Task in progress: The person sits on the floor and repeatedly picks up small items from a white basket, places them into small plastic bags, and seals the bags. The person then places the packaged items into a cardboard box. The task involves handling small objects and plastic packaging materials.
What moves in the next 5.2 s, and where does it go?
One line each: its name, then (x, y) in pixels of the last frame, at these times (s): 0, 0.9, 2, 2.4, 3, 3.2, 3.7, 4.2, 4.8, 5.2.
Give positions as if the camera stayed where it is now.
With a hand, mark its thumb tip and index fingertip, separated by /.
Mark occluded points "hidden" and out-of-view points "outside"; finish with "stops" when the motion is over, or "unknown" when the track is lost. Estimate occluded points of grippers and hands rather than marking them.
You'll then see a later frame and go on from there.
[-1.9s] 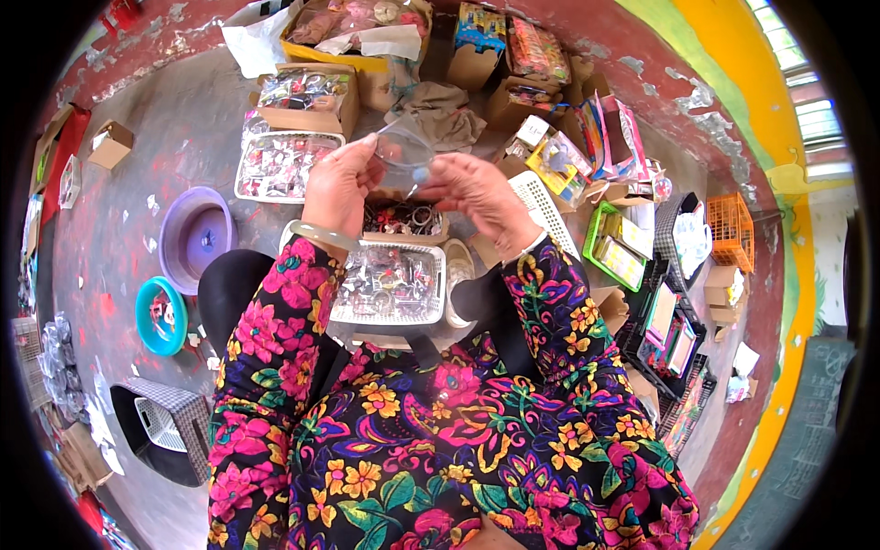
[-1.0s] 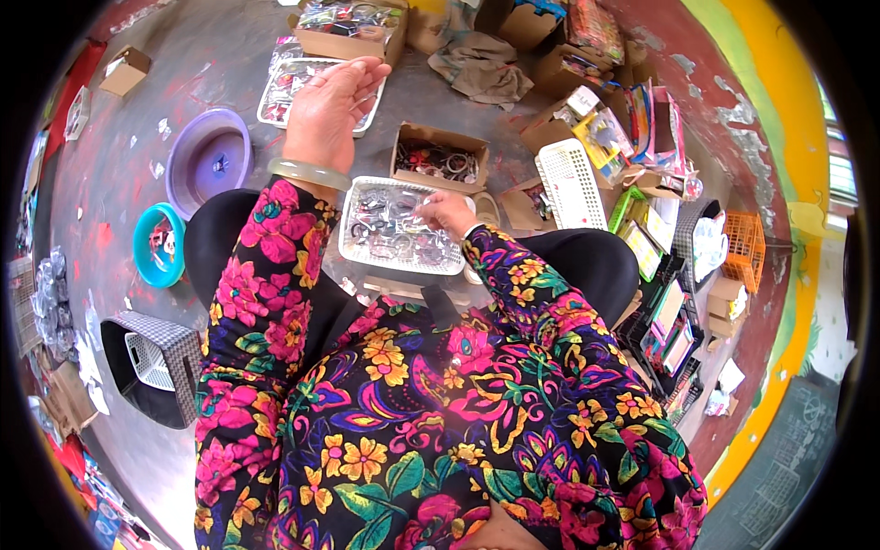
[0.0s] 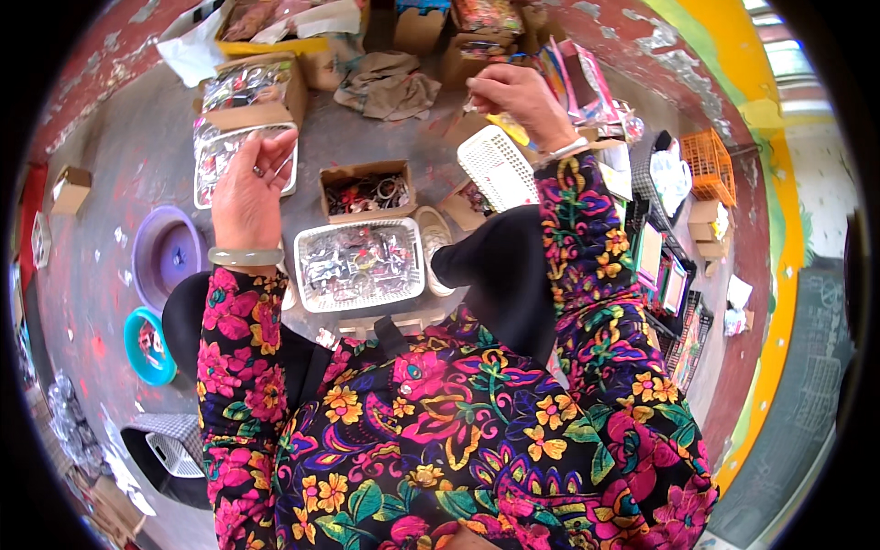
stack of clear bags with red strips: hidden hidden (355, 183) (345, 176) (308, 165) (308, 168) (312, 170) (318, 169) (302, 156) (304, 159)
left hand: (250, 140)/(272, 142) (297, 142)/(313, 154) (350, 169)/(358, 155) (338, 166)/(345, 147) (299, 154)/(303, 136) (294, 155)/(297, 138) (298, 158)/(303, 139) (306, 159)/(310, 145) (291, 148)/(295, 132) (287, 147)/(293, 130)
right hand: (474, 89)/(475, 103) (512, 198)/(523, 195) (335, 150)/(349, 150) (338, 148)/(355, 150) (325, 170)/(347, 172) (328, 176)/(343, 176) (327, 185)/(345, 181) (335, 176)/(351, 175) (328, 169)/(327, 171) (332, 175)/(331, 175)

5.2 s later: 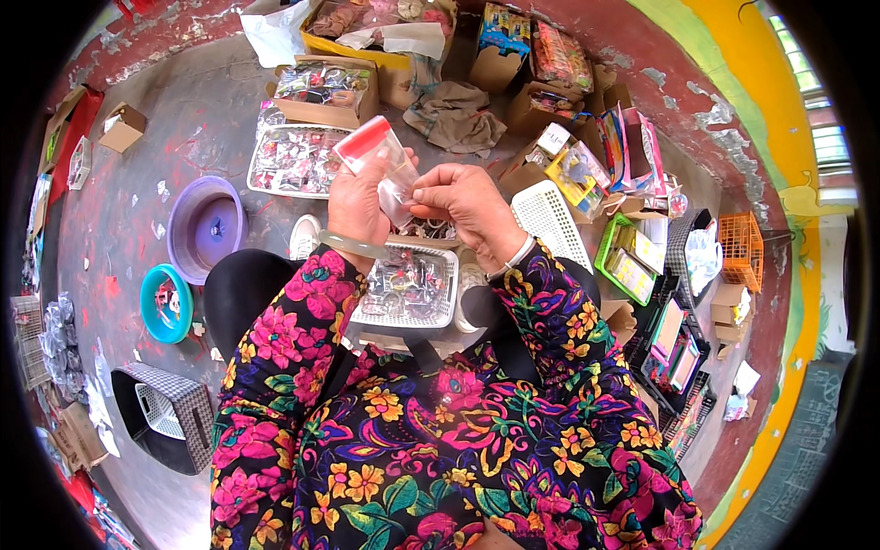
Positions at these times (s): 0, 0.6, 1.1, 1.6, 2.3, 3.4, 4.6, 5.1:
stack of clear bags with red strips: (382, 168) (372, 160) (555, 240) stops
single clear bag with red strip: hidden (460, 205) (553, 163) (576, 183) (414, 147) (439, 199) (430, 205) (420, 204)
left hand: (382, 151)/(388, 137) (362, 137)/(373, 127) (399, 143)/(416, 143) (410, 162)/(423, 168) (394, 147)/(408, 143) (429, 191)/(433, 190) (417, 183)/(423, 185) (408, 187)/(414, 186)
right hand: (418, 189)/(417, 189) (433, 169)/(433, 181) (575, 190)/(575, 195) (576, 228)/(579, 231) (446, 151)/(438, 153) (451, 166)/(447, 172) (439, 185)/(433, 186) (425, 189)/(421, 183)

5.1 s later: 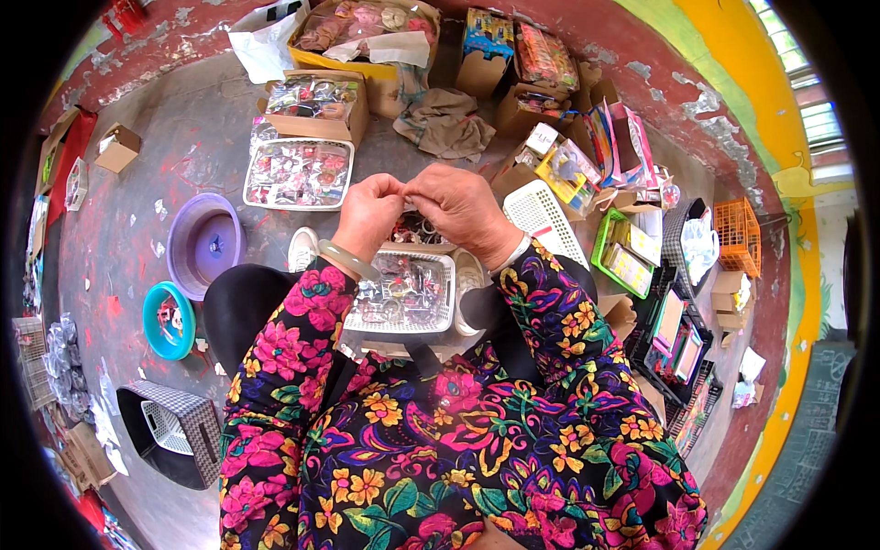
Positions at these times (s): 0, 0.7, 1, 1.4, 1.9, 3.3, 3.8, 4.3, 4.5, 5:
single clear bag with red strip: (411, 213) (404, 206) (406, 200) (411, 194) (396, 189) (364, 185) (363, 169) (405, 184) (416, 192) (419, 198)
hair tie with yellow bead: hidden hidden hidden hidden hidden hidden (416, 202) (447, 162) (435, 173) (428, 185)
left hand: (399, 197)/(405, 195) (398, 182)/(409, 180) (400, 181)/(414, 178) (407, 178)/(420, 172) (393, 169)/(404, 163) (338, 193)/(356, 181) (337, 167)/(356, 160) (392, 178)/(402, 178) (404, 184)/(410, 180) (405, 188)/(410, 178)
right hand: (415, 199)/(411, 193) (417, 201)/(412, 188) (415, 206)/(413, 196) (410, 209)/(414, 200) (413, 204)/(408, 188) (414, 228)/(416, 230) (419, 190)/(419, 190) (453, 165)/(449, 157) (442, 174)/(443, 172) (438, 186)/(443, 188)

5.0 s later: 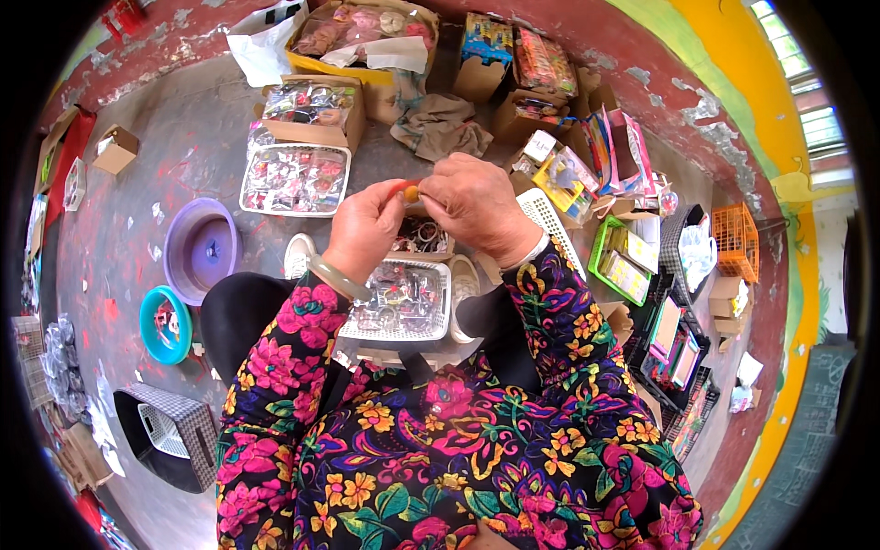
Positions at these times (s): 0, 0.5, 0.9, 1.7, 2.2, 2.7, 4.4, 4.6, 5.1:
hair tie with yellow bead: (419, 192) (410, 190) (409, 183) (407, 170) (409, 169) (419, 187) (422, 198) (420, 212) (419, 209)
right hand: (430, 194)/(434, 196) (420, 198)/(424, 199) (422, 202)/(425, 200) (429, 179)/(427, 160) (429, 178)/(426, 174) (438, 179)/(435, 167) (437, 189)/(432, 183) (433, 195)/(426, 188) (429, 198)/(420, 184)

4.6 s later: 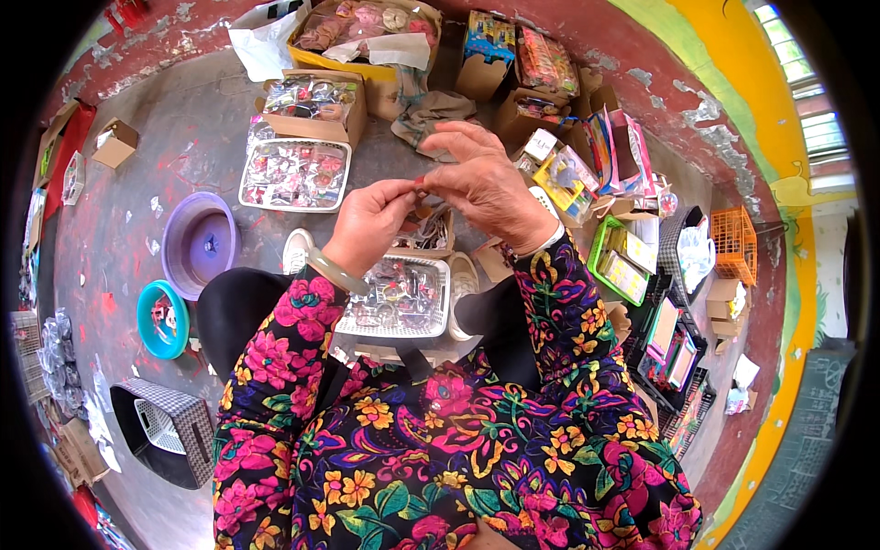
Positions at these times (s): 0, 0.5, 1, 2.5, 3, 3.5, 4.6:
single clear bag with red strip: (425, 210) (423, 206) (422, 195) (427, 214) (424, 208) (416, 200) (400, 179)
hair tie with yellow bead: (428, 206) (426, 204) (425, 191) (430, 212) (427, 207) (419, 199) (405, 183)
left hand: (411, 194)/(422, 186) (403, 187)/(416, 181) (397, 181)/(409, 174) (410, 193)/(423, 185) (403, 187)/(416, 181) (397, 182)/(412, 174) (380, 167)/(395, 158)
right hand: (441, 190)/(434, 183) (437, 193)/(428, 179) (448, 173)/(448, 161) (440, 190)/(434, 182) (440, 186)/(432, 173) (435, 185)/(430, 172) (442, 157)/(441, 147)

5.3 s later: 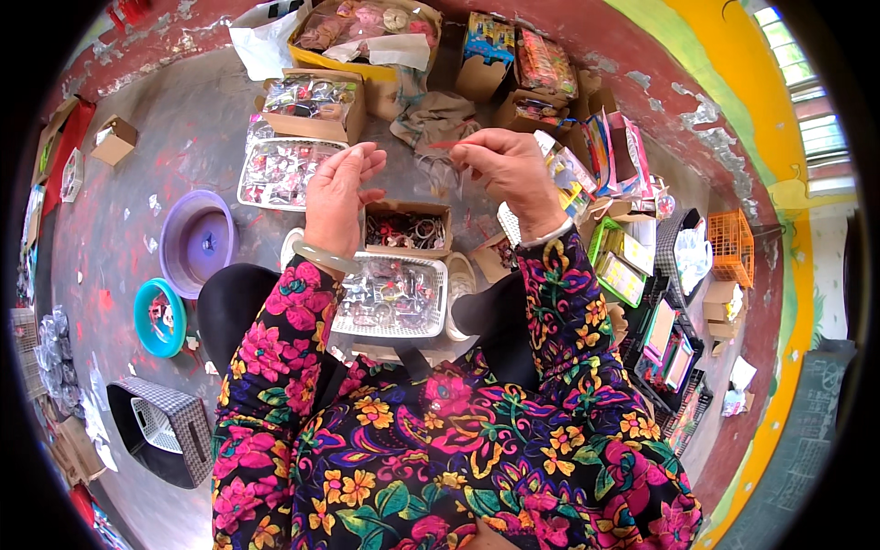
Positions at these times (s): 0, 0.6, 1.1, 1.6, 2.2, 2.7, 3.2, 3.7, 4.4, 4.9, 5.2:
single clear bag with red strip: (440, 169) (443, 154) (437, 150) (424, 146) (421, 149) (426, 166) (417, 180) (413, 184) (408, 185) (406, 201) (408, 207)
hair tie with yellow bead: (443, 175) (443, 162) (435, 151) (420, 151) (417, 158) (426, 178) (419, 189) (416, 194) (409, 196) hidden hidden
left hand: (357, 153)/(374, 146) (408, 173)/(418, 175) (398, 172)/(404, 171) (411, 179)/(419, 176) (407, 185)/(420, 179) (396, 165)/(394, 145) (386, 161)/(403, 155) (389, 167)/(399, 162) (377, 164)/(390, 158) (398, 177)/(410, 171) (404, 186)/(413, 177)
right hand: (456, 151)/(455, 155) (471, 126)/(462, 132) (478, 124)/(467, 131) (461, 128)/(451, 132) (447, 142)/(437, 143) (442, 153)/(435, 155) (432, 158)/(425, 161) (428, 162)/(424, 164) (443, 147)/(443, 147) (413, 180)/(411, 170) (416, 186)/(421, 185)

